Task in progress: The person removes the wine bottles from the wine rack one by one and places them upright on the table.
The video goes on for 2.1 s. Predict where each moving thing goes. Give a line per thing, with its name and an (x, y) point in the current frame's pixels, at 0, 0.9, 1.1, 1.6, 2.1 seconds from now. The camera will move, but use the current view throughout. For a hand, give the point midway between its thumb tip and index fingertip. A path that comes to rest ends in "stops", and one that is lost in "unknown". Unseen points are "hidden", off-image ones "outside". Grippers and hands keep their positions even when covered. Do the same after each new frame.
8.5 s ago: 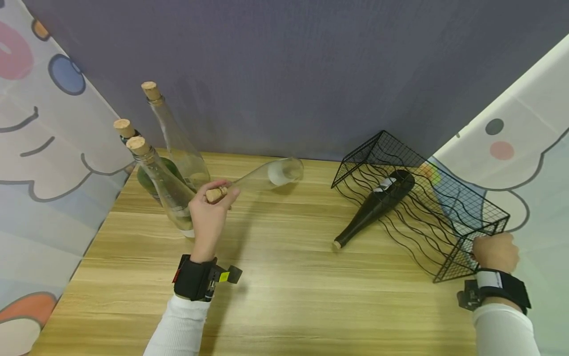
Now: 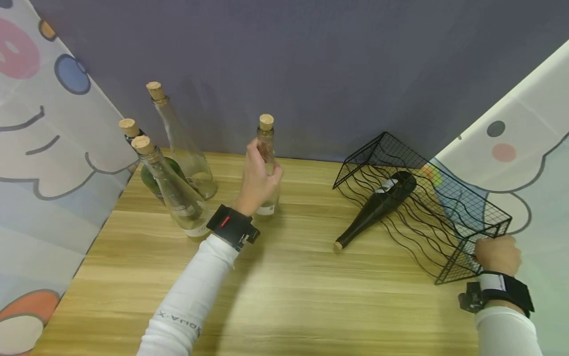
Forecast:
clear glass bottle with cork and white label: (267, 172) (248, 154) (243, 151) (227, 147) (221, 145)
left hand: (268, 151) (244, 130) (237, 125) (218, 118) (209, 116)

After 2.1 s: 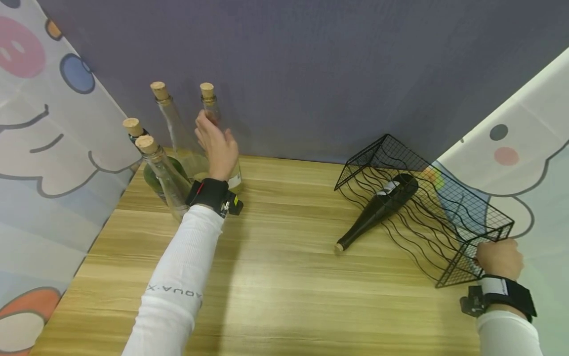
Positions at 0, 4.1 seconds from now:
left hand: (212, 116) (363, 227)

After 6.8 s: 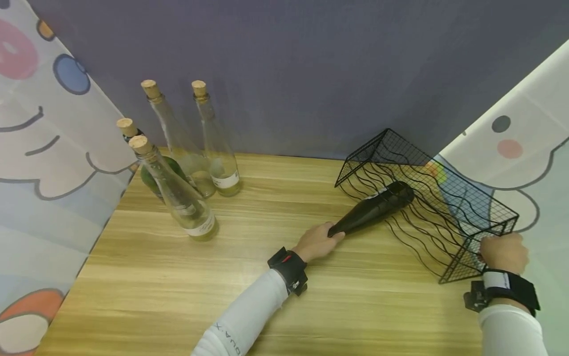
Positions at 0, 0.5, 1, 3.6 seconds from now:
dark green wine bottle with cork: (367, 213) (363, 213) (355, 214) (329, 224)
left hand: (343, 234) (337, 234) (326, 235) (279, 242)

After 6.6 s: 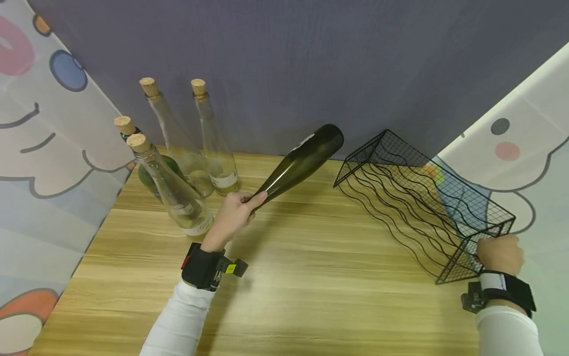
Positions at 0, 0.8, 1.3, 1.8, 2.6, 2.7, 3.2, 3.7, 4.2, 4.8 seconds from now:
dark green wine bottle with cork: (293, 170) (279, 178) (275, 181) (274, 182) (272, 180) (271, 180) (273, 179) (270, 180) stops
left hand: (258, 206) (250, 209) (249, 211) (252, 213) (245, 200) (244, 197) (232, 178) (223, 172) (231, 176) (265, 194)

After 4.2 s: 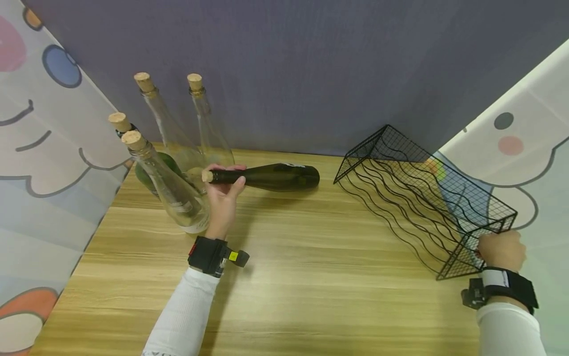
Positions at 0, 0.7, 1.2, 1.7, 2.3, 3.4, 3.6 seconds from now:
left hand: (229, 173) (264, 192) (277, 203) (283, 192) (278, 166) (280, 152) (282, 152)

